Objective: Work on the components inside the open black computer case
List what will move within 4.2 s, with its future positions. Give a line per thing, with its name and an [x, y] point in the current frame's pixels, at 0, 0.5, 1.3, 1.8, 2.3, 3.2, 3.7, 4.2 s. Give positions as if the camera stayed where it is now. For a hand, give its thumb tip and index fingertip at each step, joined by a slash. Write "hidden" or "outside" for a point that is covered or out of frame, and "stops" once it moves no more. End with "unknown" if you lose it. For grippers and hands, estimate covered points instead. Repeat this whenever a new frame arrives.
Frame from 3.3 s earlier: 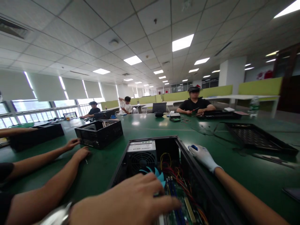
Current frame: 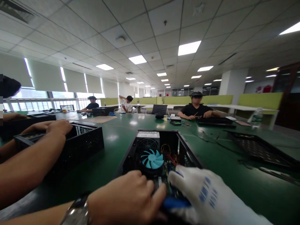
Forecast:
open black computer case: [156, 169] [163, 142] [162, 138] stops
blue-handled screwdriver: [174, 203] [197, 153] [200, 160] [197, 163] [201, 162] [197, 164] stops
left hand: [157, 215]/[157, 186] [164, 139]/[161, 136] [158, 165]/[161, 156] [160, 177]/[165, 176] stops
right hand: [166, 204]/[166, 184] [190, 151]/[194, 152] [194, 158]/[196, 160] [193, 162]/[194, 160] [196, 160]/[195, 160] [193, 163]/[194, 161] stops

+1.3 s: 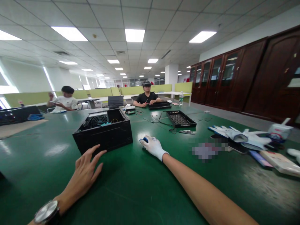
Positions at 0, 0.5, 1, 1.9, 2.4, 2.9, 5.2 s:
left hand: [101, 162]/[105, 151] [103, 175]/[111, 170] stops

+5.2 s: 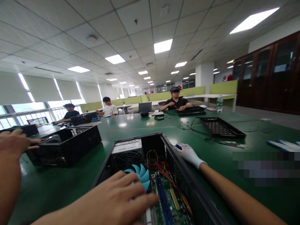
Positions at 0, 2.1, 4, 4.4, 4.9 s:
open black computer case: hidden [137, 192] [137, 174] [145, 139] [144, 135]
blue-handled screwdriver: [178, 147] [152, 152] [153, 202] [148, 128] [170, 137]
right hand: [174, 146]/[175, 146] [156, 154]/[154, 154] [141, 190]/[149, 178] [143, 135]/[147, 130] [164, 135]/[169, 139]

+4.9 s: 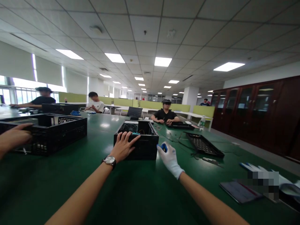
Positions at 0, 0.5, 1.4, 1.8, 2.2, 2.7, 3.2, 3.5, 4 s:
blue-handled screwdriver: [164, 148] [163, 163] [162, 166] [161, 166] [161, 167] [160, 168] [161, 169] [162, 165] [164, 162]
left hand: [132, 145]/[140, 135] [134, 191]/[141, 181] [136, 194]/[143, 187] [136, 194]/[143, 188] [134, 194]/[142, 187] [131, 194]/[141, 187] [133, 195]/[143, 187] [131, 196]/[140, 187] [140, 134]/[138, 134]
right hand: [158, 144]/[162, 149] [158, 163]/[159, 162] [158, 167]/[158, 164] [157, 166]/[158, 164] [157, 165]/[158, 164] [156, 168]/[158, 166] [156, 169]/[157, 166] [158, 165]/[159, 162] [161, 162]/[161, 160]

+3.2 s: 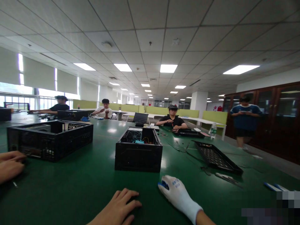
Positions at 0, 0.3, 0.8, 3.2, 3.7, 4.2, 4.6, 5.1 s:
blue-handled screwdriver: [165, 184] [166, 180] [169, 176] [189, 175] [187, 185] [184, 202] [180, 224] [162, 186]
left hand: [131, 216]/[143, 207] [129, 216]/[141, 206] [142, 144]/[140, 144] outside outside outside outside/[144, 223] unknown
right hand: [159, 184]/[161, 181] [162, 180]/[163, 176] [165, 176]/[166, 173] [183, 169]/[181, 172] unknown

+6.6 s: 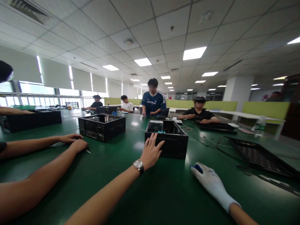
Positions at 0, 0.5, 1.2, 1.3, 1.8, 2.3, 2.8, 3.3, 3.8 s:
blue-handled screwdriver: [198, 168] [195, 171] [193, 172] [193, 172] [193, 172] [192, 172] [199, 166] [198, 167] [213, 161]
left hand: [160, 150]/[163, 140] [155, 181]/[160, 176] [154, 187]/[164, 185] [154, 186]/[164, 183] [153, 187]/[163, 184] [153, 184]/[164, 180] [169, 136]/[168, 131] [167, 135]/[164, 136] [169, 137]/[164, 136]
right hand: [194, 168]/[195, 164] [191, 172]/[192, 168] [189, 172]/[190, 168] [189, 172]/[190, 169] [189, 172]/[190, 168] [189, 172]/[190, 169] [196, 165]/[196, 163] [195, 165]/[195, 164] [209, 159]/[208, 162]

